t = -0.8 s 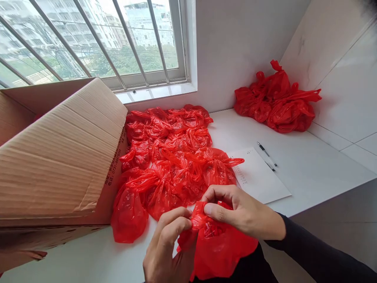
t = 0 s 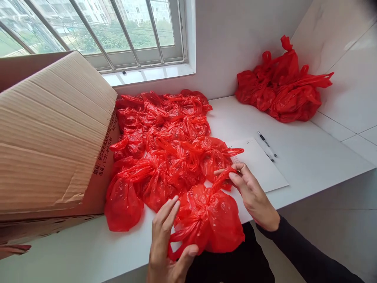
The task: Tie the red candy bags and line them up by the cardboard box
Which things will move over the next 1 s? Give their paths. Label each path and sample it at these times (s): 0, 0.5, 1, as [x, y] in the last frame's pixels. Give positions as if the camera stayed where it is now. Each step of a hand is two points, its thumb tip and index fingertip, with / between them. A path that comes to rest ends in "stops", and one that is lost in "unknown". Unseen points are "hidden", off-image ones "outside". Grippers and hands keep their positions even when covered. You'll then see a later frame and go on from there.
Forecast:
left hand: [192, 242]/[180, 208] [198, 222]/[205, 201] [200, 220]/[204, 197]
right hand: [232, 172]/[229, 174] [219, 210]/[202, 193] [213, 214]/[201, 191]

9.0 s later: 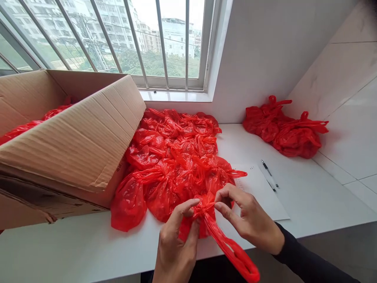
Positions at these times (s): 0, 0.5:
right hand: [220, 202]/[221, 206] [215, 219]/[219, 199]

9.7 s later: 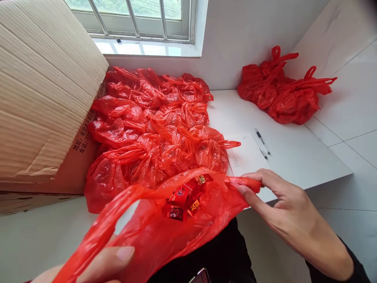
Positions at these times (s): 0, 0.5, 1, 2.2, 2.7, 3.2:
red plastic candy bag: [183, 216] [208, 225] [212, 223] [197, 226] [188, 208] [190, 206]
right hand: [241, 190]/[239, 180] [277, 170]/[272, 170] [228, 189]/[212, 163] [191, 179]/[173, 180] [212, 161]/[213, 173] [206, 193]/[202, 179]

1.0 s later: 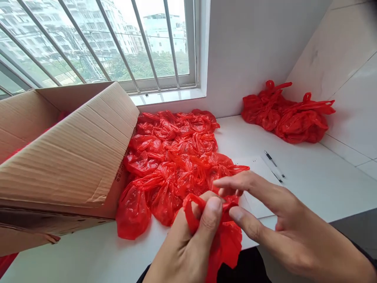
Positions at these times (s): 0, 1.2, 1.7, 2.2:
red plastic candy bag: [221, 240] [212, 246] [205, 232] [208, 231]
left hand: [220, 204]/[231, 210] [191, 221]/[206, 204] [174, 239]/[179, 213] [203, 246]/[202, 217]
right hand: [232, 214]/[218, 194] [206, 205]/[192, 205] [223, 188]/[225, 198] [220, 219]/[216, 205]

